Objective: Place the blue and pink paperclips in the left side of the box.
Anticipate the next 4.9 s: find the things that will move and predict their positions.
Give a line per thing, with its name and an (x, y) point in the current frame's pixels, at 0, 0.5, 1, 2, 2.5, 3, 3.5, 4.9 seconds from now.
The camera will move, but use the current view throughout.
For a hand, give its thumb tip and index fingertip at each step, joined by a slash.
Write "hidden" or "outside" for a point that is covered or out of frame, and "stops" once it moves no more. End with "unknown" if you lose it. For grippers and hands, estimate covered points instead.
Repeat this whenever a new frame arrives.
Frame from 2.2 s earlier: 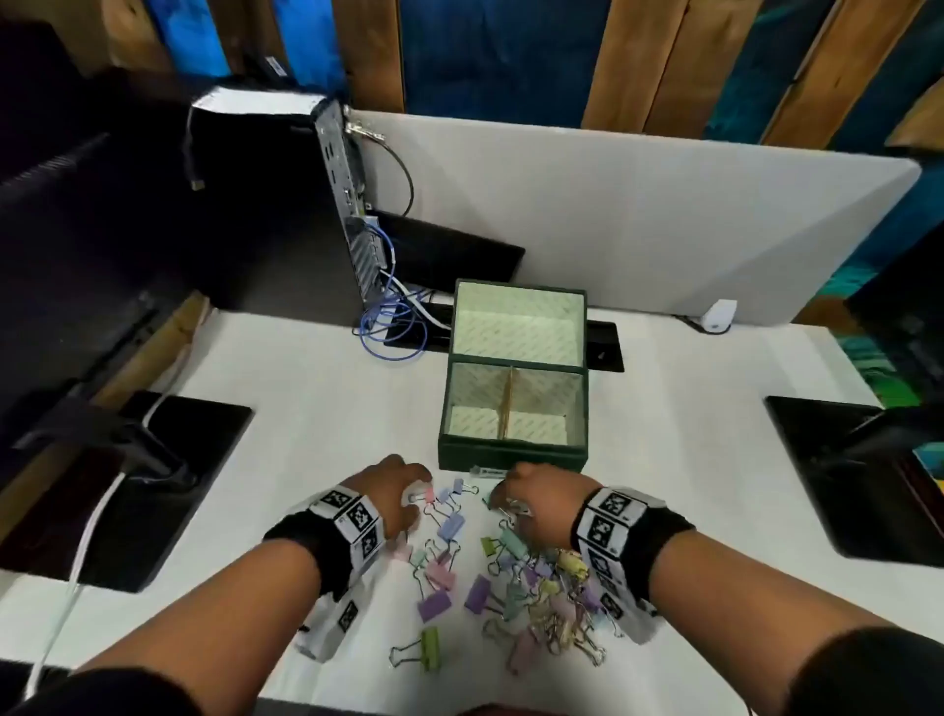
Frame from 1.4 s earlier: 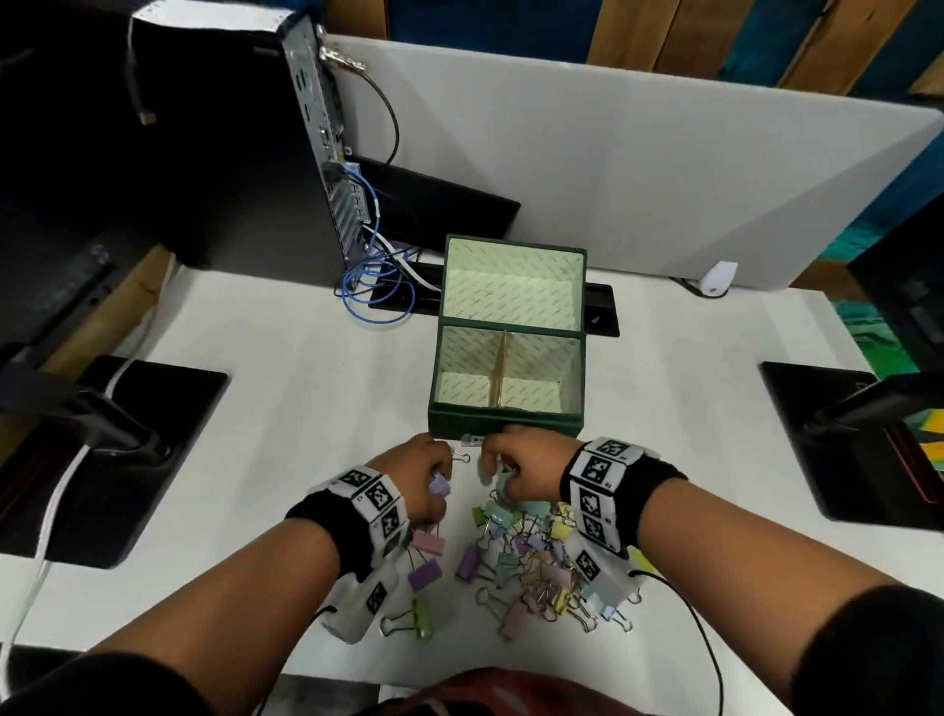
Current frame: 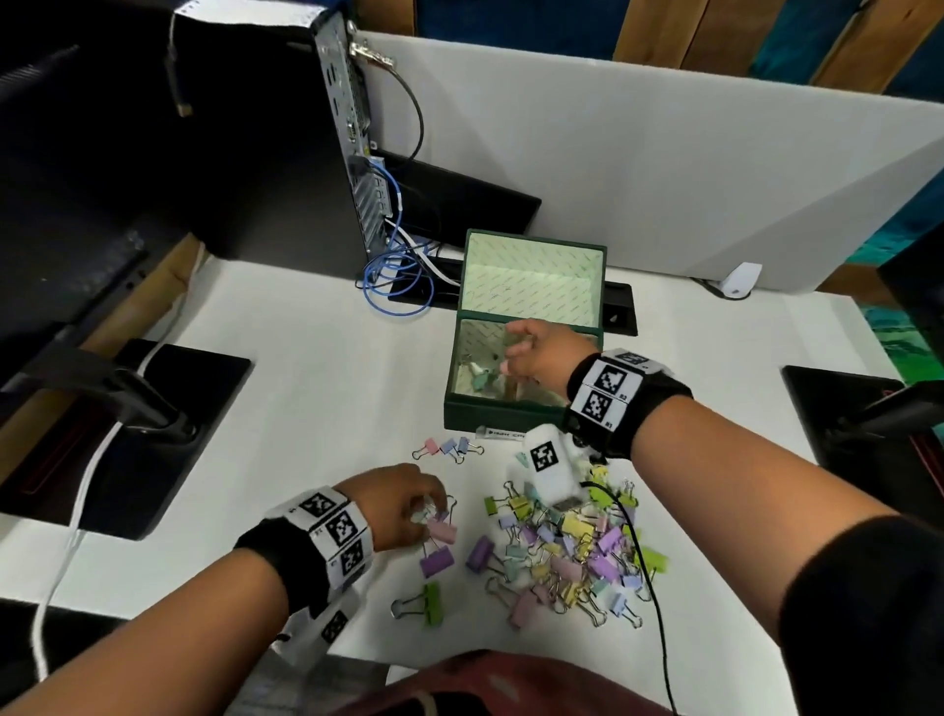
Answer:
large pink binder clip: (441, 531) (437, 532) (438, 534) (454, 508) (470, 524) stops
left hand: (428, 530)/(447, 506) (439, 550)/(453, 520) (404, 529)/(433, 488) (434, 526)/(446, 491) (426, 504)/(436, 495) (432, 466)/(444, 464) (462, 409)/(480, 442) (456, 463)/(452, 456)
right hand: (501, 371)/(503, 330) (496, 471)/(470, 453) (477, 482)/(429, 459) (513, 501)/(501, 494) (528, 476)/(512, 478) (506, 455)/(491, 456) (448, 458)/(438, 421) (522, 519)/(495, 469)

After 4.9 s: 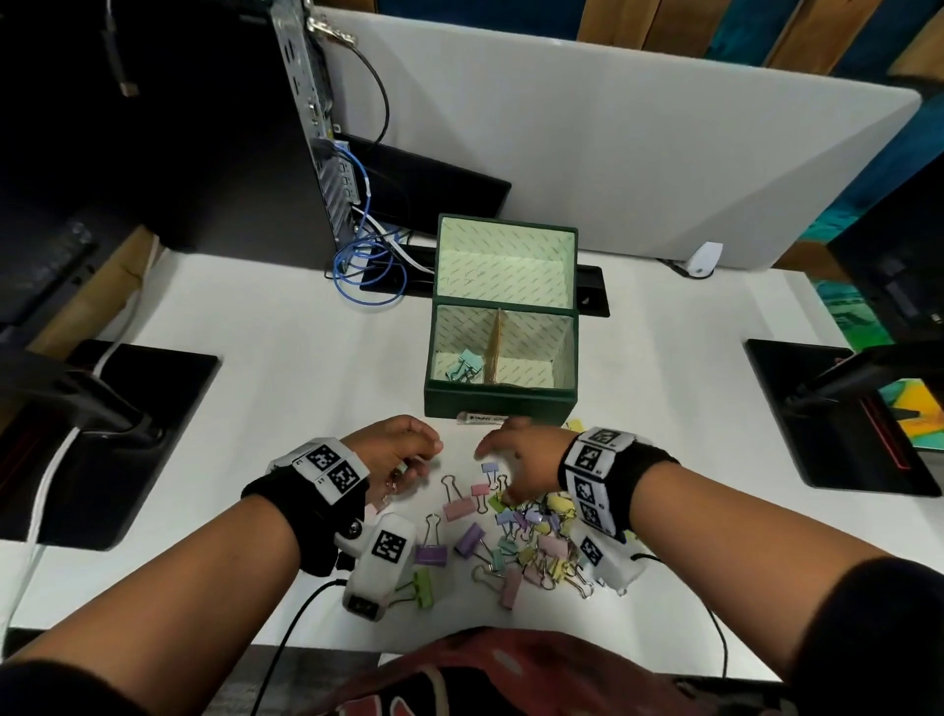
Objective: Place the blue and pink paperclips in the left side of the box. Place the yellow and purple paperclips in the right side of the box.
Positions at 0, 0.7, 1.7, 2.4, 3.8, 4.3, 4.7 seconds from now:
bunch of small yellow and purple clips: (398, 472) (381, 472) (437, 414) (521, 373) stops
left hand: (440, 449)/(435, 442) (408, 456)/(412, 441) (451, 389)/(455, 388) (471, 378)/(488, 329) (483, 508)/(493, 463) (469, 489)/(474, 482) (452, 474)/(460, 460)
right hand: (508, 500)/(478, 453) (507, 493)/(496, 485) (529, 461)/(515, 448) (546, 480)/(525, 463) (515, 492)/(501, 467) (506, 506)/(489, 475) (502, 516)/(466, 488)

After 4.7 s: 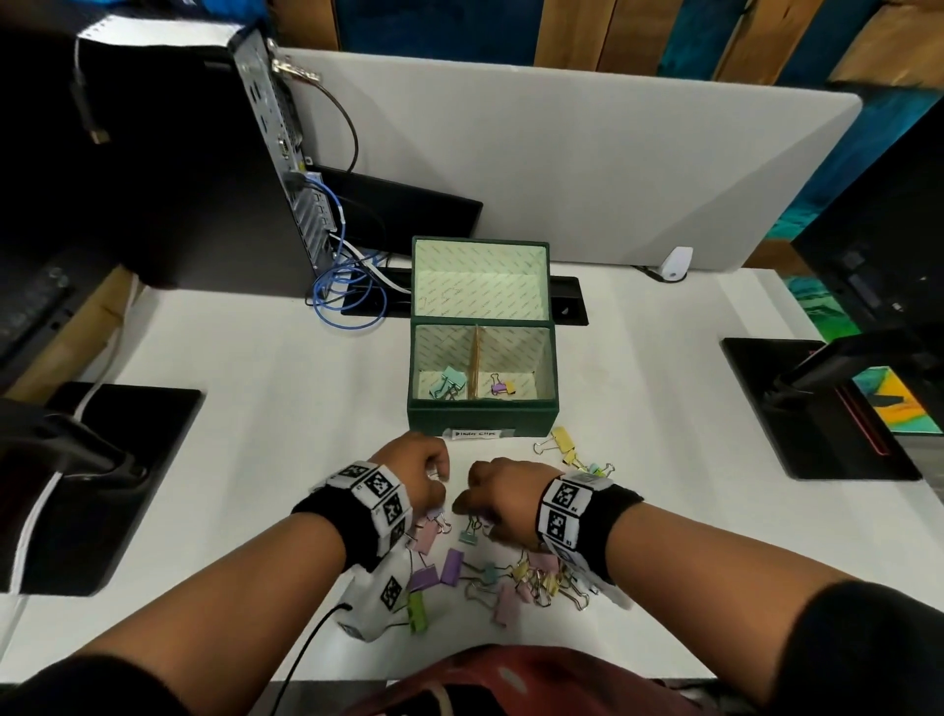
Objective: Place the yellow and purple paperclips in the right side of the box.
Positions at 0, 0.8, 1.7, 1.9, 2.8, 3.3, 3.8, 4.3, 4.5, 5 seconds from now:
handful of small pastel clips: hidden (439, 512) (428, 480) (449, 473) (416, 456) (420, 487) (419, 477) (406, 486) (402, 489) (412, 492)
left hand: (439, 492)/(447, 478) (442, 530)/(443, 498) (442, 470)/(455, 465) (458, 401)/(485, 452) (453, 468)/(441, 456) (444, 432)/(451, 472) (434, 420)/(440, 456) (421, 429)/(423, 466) (417, 434)/(419, 470) (440, 483)/(435, 472)
right hand: (491, 531)/(455, 505) (494, 471)/(481, 463) (514, 458)/(504, 448) (460, 449)/(459, 434) (499, 514)/(485, 511) (486, 473)/(468, 458) (521, 523)/(480, 504) (487, 538)/(455, 536) (498, 528)/(479, 521) (515, 524)/(491, 509)

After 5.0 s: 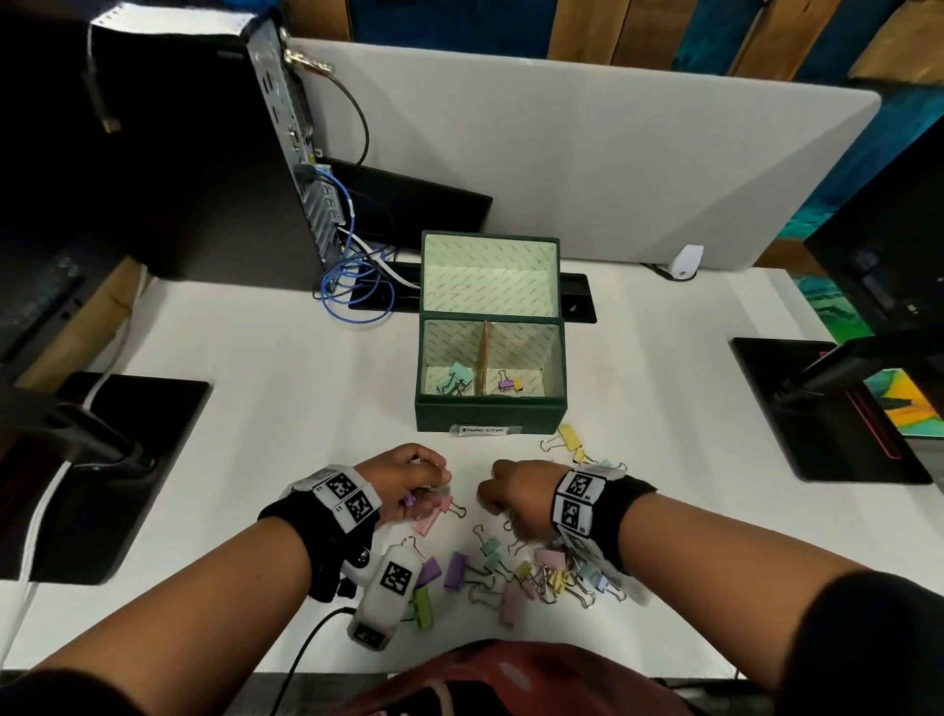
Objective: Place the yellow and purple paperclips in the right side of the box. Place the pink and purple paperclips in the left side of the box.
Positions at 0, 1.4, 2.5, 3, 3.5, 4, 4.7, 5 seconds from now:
large pink binder clip: (426, 521) (426, 521) hidden hidden (435, 500) (427, 515) (428, 361) (457, 373)
light blue binder clip: hidden hidden (576, 484) (576, 484) (563, 501) (562, 482) (457, 376) (457, 375)
handful of small pastel clips: (419, 487) (433, 467) (472, 413) (521, 382) stops
left hand: (447, 478)/(442, 468) (451, 489)/(454, 464) (487, 378)/(498, 393) (513, 360)/(516, 357) (430, 528)/(449, 491) (424, 542)/(445, 503) (436, 380)/(426, 349) (455, 375)/(443, 318)
right hand: (521, 521)/(498, 505) (504, 540)/(469, 530) (528, 380)/(528, 339) (587, 447)/(577, 437) (558, 510)/(542, 478) (550, 494)/(546, 470) (495, 389)/(496, 374) (512, 500)/(493, 490)

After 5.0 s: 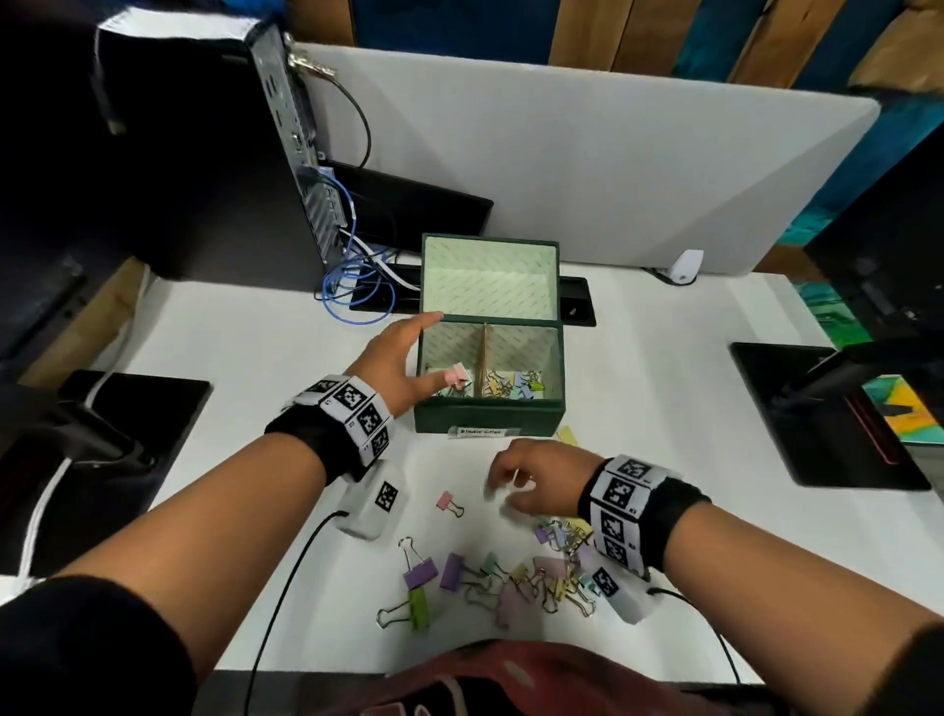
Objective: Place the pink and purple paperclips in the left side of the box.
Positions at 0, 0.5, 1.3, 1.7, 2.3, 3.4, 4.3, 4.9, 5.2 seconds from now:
large purple binder clip: (420, 573) (420, 573) (420, 573) (420, 573) (422, 574) (467, 378) hidden hidden hidden
large purple binder clip: (451, 571) (451, 571) (451, 571) (451, 571) (451, 571) (451, 571) (449, 430) (440, 389) (440, 389)
large pink binder clip: (506, 604) (506, 604) (506, 604) (506, 604) (506, 604) (506, 604) (506, 604) (504, 600) (497, 580)
large pink binder clip: hidden (369, 513) (408, 403) (450, 375) (450, 375) (450, 375) (450, 375) hidden hidden
small pink binder clip: (445, 502) (445, 500) (472, 504) (502, 443) (545, 354) (537, 375) stops
left hand: (453, 377)/(442, 320) (377, 529)/(394, 487) (423, 423)/(430, 395) (438, 398)/(438, 363) (417, 583)/(444, 548) (450, 446)/(466, 416) (452, 445)/(463, 422) (462, 522)/(461, 498) (422, 642)/(434, 576)
right hand: (509, 502)/(490, 492) (482, 520)/(435, 512) (517, 519)/(476, 503) (521, 514)/(507, 517) (544, 371)/(534, 337) (504, 543)/(486, 528) (512, 495)/(499, 481) (502, 631)/(484, 582) (493, 589)/(474, 562)

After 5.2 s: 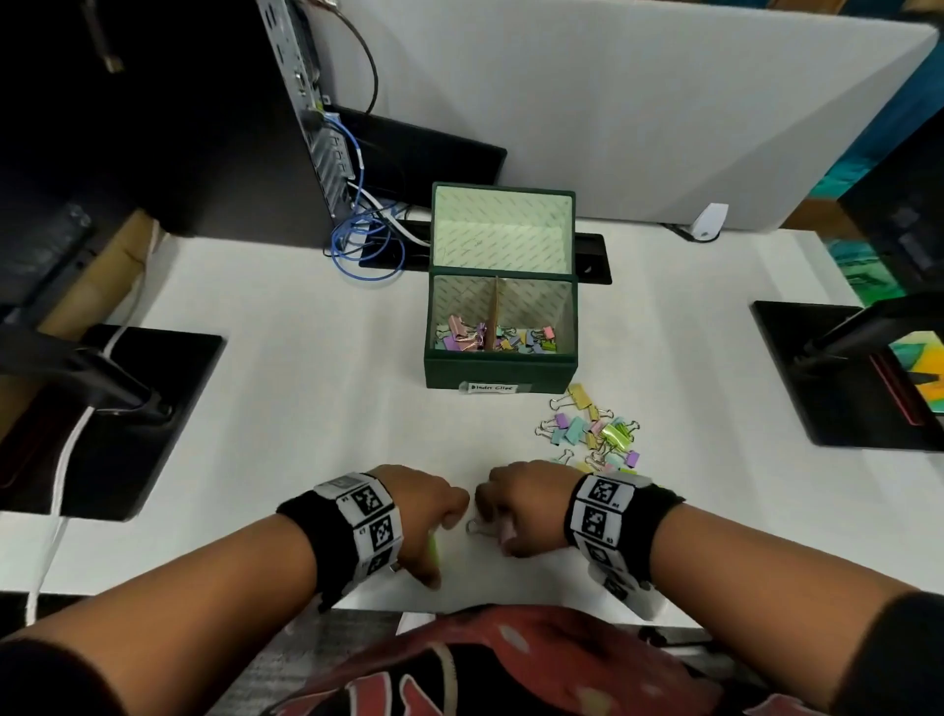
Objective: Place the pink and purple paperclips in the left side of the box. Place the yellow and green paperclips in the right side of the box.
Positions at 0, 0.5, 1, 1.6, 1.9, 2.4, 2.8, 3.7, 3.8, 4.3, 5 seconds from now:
large green binder clip: (434, 551) (434, 453) (452, 301) (471, 332) stops
large pink binder clip: (506, 528) (528, 330) (531, 341) (535, 318) (536, 307) (539, 287) (447, 319) hidden hidden hidden hidden
large pink binder clip: hidden (543, 488) (543, 488) (543, 488) (543, 488) (548, 489) (538, 482) (454, 319) stops
large yellow binder clip: hidden hidden (588, 476) (588, 476) (588, 476) (588, 476) (588, 476) (588, 474) (592, 472) (600, 425) (459, 335)
left hand: (433, 583)/(445, 524) (441, 484)/(459, 449) (459, 322)/(463, 290) (444, 411)/(451, 400) (480, 491)/(497, 477) (542, 491)/(570, 480) (525, 489)/(540, 479) (478, 331)/(469, 312) (491, 373)/(491, 355) (510, 532)/(530, 512) (467, 515)/(481, 495)
right hand: (502, 537)/(484, 512) (517, 327)/(536, 309) (559, 370)/(559, 361) (530, 366)/(519, 338) (530, 362)/(529, 354) (524, 288)/(529, 284) (503, 287)/(502, 276) (597, 490)/(569, 459) (596, 492)/(575, 460) (586, 441)/(590, 425) (516, 323)/(513, 313)

